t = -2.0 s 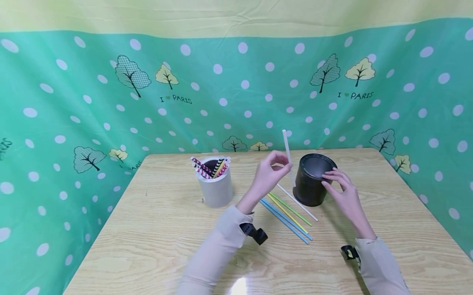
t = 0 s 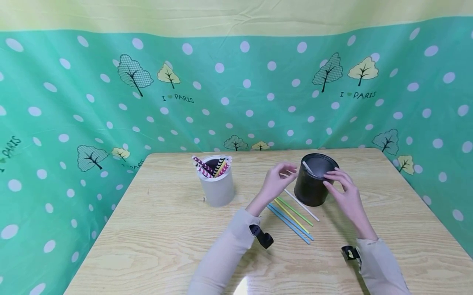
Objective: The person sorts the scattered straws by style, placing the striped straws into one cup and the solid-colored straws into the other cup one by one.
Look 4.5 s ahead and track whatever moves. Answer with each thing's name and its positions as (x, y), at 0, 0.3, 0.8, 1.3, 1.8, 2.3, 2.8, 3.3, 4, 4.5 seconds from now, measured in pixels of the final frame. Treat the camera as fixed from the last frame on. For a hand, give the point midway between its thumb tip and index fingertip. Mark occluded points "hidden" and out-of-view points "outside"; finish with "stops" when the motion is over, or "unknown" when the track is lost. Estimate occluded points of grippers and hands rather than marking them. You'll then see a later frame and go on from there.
left hand: (296, 172) (294, 181) (290, 193) (285, 203) (281, 212) (278, 218) (278, 220) (277, 223) stops

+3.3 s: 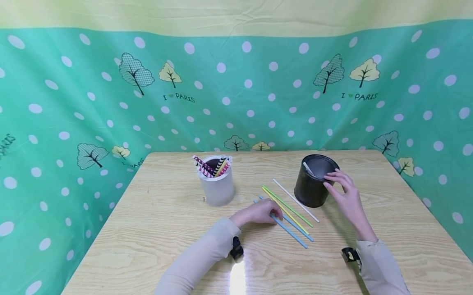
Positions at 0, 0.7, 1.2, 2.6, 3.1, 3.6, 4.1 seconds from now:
blue straw: (281, 225) (281, 225) (281, 224) (285, 197) (286, 181) (291, 164) (297, 152)
left hand: (277, 223) (277, 226) (277, 226) (281, 199) (284, 183) (290, 167) (297, 155)

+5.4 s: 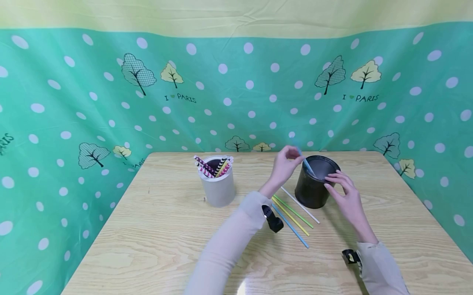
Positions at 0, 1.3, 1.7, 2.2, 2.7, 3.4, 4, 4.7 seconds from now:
left hand: (301, 155) (288, 191) (284, 200) (281, 209) (279, 212) (277, 215) (276, 221) (277, 223)

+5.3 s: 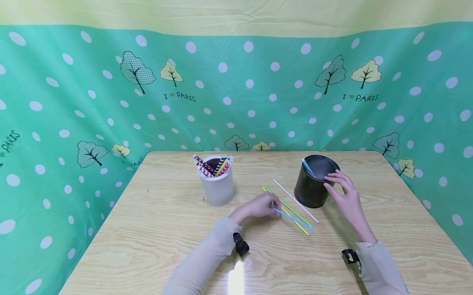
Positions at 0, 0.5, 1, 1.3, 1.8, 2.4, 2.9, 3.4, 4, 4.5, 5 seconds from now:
blue straw: (285, 215) (287, 201) (287, 191) (289, 182) (293, 161) (296, 147) (300, 151) (305, 160) (312, 169) stops
left hand: (278, 215) (280, 204) (284, 195) (287, 185) (291, 167) (297, 154) (301, 155) (303, 160) (297, 166) (293, 178) (290, 191)

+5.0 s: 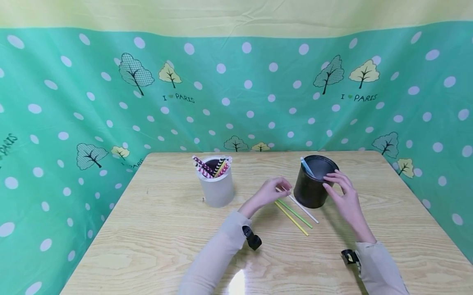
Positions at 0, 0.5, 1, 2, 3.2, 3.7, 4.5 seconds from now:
left hand: (289, 192) (286, 203) (283, 208) (281, 215) (278, 220) (279, 219) (282, 210)

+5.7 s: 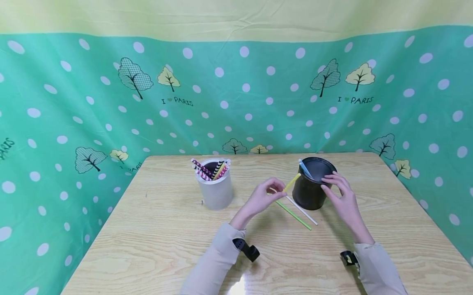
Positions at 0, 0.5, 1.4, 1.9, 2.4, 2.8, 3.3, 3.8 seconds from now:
yellow straw: (285, 191) (282, 177) (290, 157) (294, 158) (299, 162) (300, 163) (300, 164) (315, 175)
left hand: (284, 192) (282, 181) (290, 158) (294, 157) (297, 160) (297, 163) (297, 163) (293, 167)

